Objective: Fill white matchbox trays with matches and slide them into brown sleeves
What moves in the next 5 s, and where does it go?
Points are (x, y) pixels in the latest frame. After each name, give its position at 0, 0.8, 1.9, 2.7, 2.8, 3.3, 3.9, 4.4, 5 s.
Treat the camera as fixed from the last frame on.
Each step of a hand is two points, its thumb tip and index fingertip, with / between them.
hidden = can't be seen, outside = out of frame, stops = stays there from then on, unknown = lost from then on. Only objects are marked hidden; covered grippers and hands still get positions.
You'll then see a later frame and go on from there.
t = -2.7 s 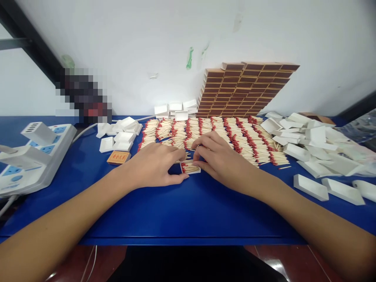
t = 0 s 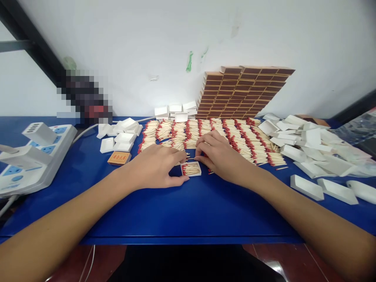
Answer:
right hand: (195, 155)/(199, 160) (195, 163)/(198, 167) (195, 149)/(194, 152) (192, 163)/(192, 167) (193, 162)/(192, 167) (198, 150)/(189, 150) (194, 151)/(196, 154) (198, 153)/(197, 156) (199, 148)/(200, 153)

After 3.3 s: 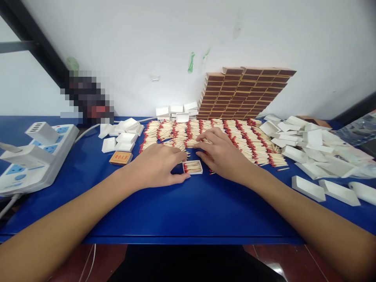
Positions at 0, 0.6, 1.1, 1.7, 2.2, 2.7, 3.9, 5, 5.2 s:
right hand: (199, 150)/(190, 150) (196, 151)/(197, 154) (199, 153)/(199, 156) (200, 148)/(201, 153) (196, 161)/(197, 164) (197, 151)/(196, 152) (198, 163)/(200, 166) (196, 146)/(198, 151) (198, 147)/(198, 149)

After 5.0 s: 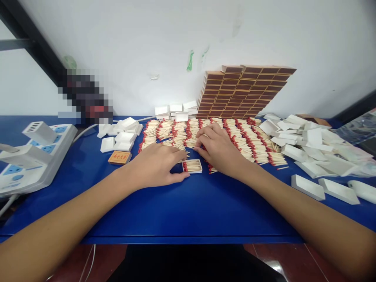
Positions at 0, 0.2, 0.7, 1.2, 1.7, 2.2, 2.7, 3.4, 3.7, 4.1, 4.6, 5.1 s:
right hand: (196, 146)/(197, 150) (197, 146)/(198, 149) (196, 145)/(196, 148) (196, 145)/(195, 148) (196, 145)/(197, 149) (194, 158)/(195, 162) (193, 160)/(189, 165) (198, 147)/(192, 149) (197, 148)/(194, 152) (196, 149)/(197, 153) (196, 155)/(199, 155) (200, 149)/(203, 153)

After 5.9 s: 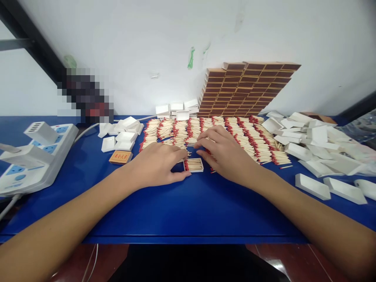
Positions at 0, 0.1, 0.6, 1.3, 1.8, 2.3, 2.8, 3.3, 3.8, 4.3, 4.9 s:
right hand: (199, 150)/(196, 151) (201, 148)/(195, 148) (198, 147)/(194, 149) (198, 145)/(198, 150) (198, 160)/(199, 165) (195, 160)/(198, 164) (196, 163)/(199, 166) (199, 153)/(200, 156) (202, 162)/(205, 166) (198, 163)/(199, 167) (202, 147)/(194, 146)

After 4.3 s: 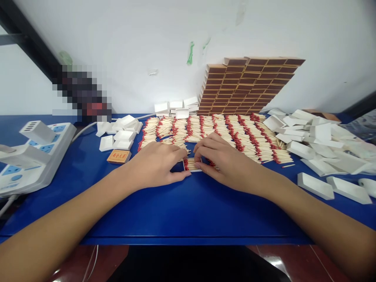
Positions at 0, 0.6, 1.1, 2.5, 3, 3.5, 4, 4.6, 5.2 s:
right hand: (198, 162)/(199, 167) (202, 146)/(194, 145) (200, 145)/(196, 148) (201, 158)/(204, 162) (199, 161)/(201, 163) (199, 162)/(193, 164) (201, 169)/(190, 170) (203, 169)/(191, 174) (203, 165)/(189, 166)

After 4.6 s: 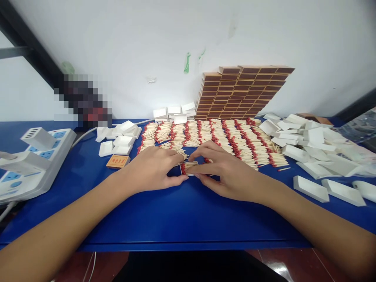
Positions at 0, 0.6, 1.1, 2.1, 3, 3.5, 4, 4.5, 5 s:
left hand: (186, 175)/(179, 168) (185, 175)/(181, 166) (184, 175)/(180, 168) (184, 175)/(179, 168) (185, 174)/(181, 167) (149, 143)/(149, 132) (129, 121)/(125, 119) (194, 96)/(192, 88) (219, 69)/(210, 67)
right hand: (200, 174)/(188, 178) (200, 169)/(187, 171) (203, 166)/(191, 172) (203, 171)/(186, 178) (203, 169)/(186, 173) (198, 176)/(196, 168) (199, 179)/(195, 168) stops

